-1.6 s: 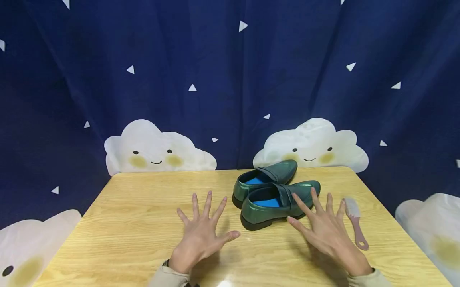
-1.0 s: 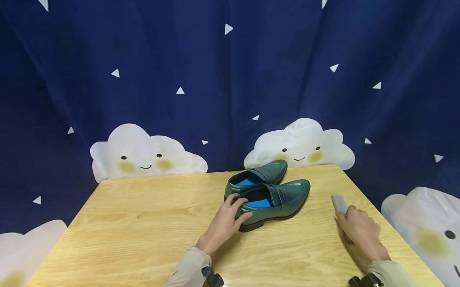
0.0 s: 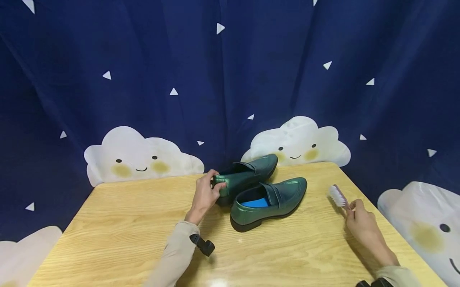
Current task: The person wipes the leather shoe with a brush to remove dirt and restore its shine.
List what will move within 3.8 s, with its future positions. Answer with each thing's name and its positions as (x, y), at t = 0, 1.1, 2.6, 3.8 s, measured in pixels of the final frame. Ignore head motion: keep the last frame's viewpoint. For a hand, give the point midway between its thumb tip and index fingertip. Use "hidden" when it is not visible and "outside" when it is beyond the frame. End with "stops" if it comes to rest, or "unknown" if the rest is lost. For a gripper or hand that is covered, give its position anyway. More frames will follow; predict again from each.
green leather loafer: (244, 175) (282, 261) (276, 240) (276, 241)
pink shoe brush: (342, 202) (266, 240) hidden (247, 252)
left hand: (225, 181) (239, 241) stops
right hand: (351, 209) (280, 244) unknown

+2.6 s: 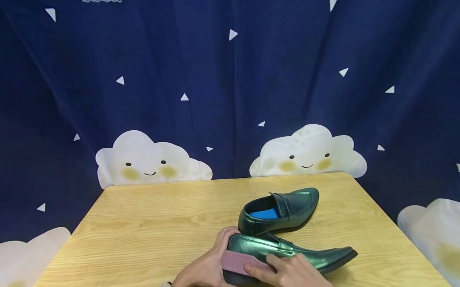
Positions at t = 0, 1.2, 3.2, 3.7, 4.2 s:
pink shoe brush: hidden (255, 266) (265, 259) (268, 264) (271, 268)

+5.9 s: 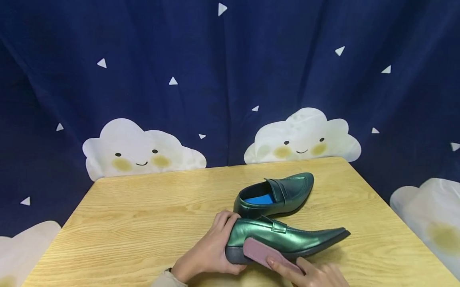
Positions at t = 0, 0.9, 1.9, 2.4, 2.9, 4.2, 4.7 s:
pink shoe brush: (267, 255) (271, 251) (278, 240) (283, 239) (276, 246) (275, 247) (274, 250)
right hand: (276, 271) (279, 266) (291, 257) (293, 257) (289, 260) (289, 261) (286, 265)

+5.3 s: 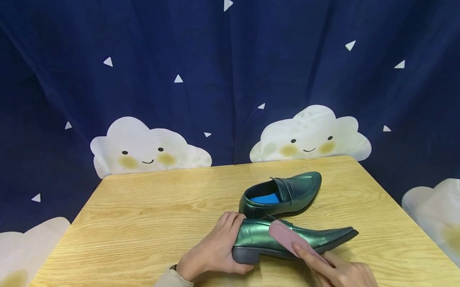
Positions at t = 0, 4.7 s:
pink shoe brush: (290, 241) (329, 228)
right hand: (304, 256) (327, 250)

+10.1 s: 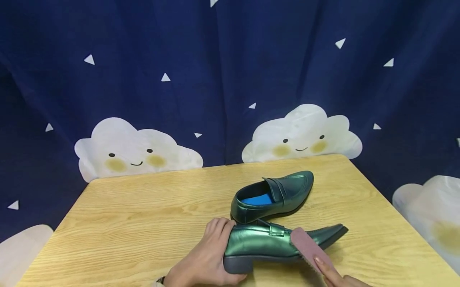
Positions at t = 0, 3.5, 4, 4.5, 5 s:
green leather loafer: (280, 245) (281, 256) (280, 257) (276, 246) (275, 244)
pink shoe brush: (310, 250) hidden (334, 249) (325, 248) (314, 247)
left hand: (245, 247) (247, 264) (252, 252) (249, 250) (250, 245)

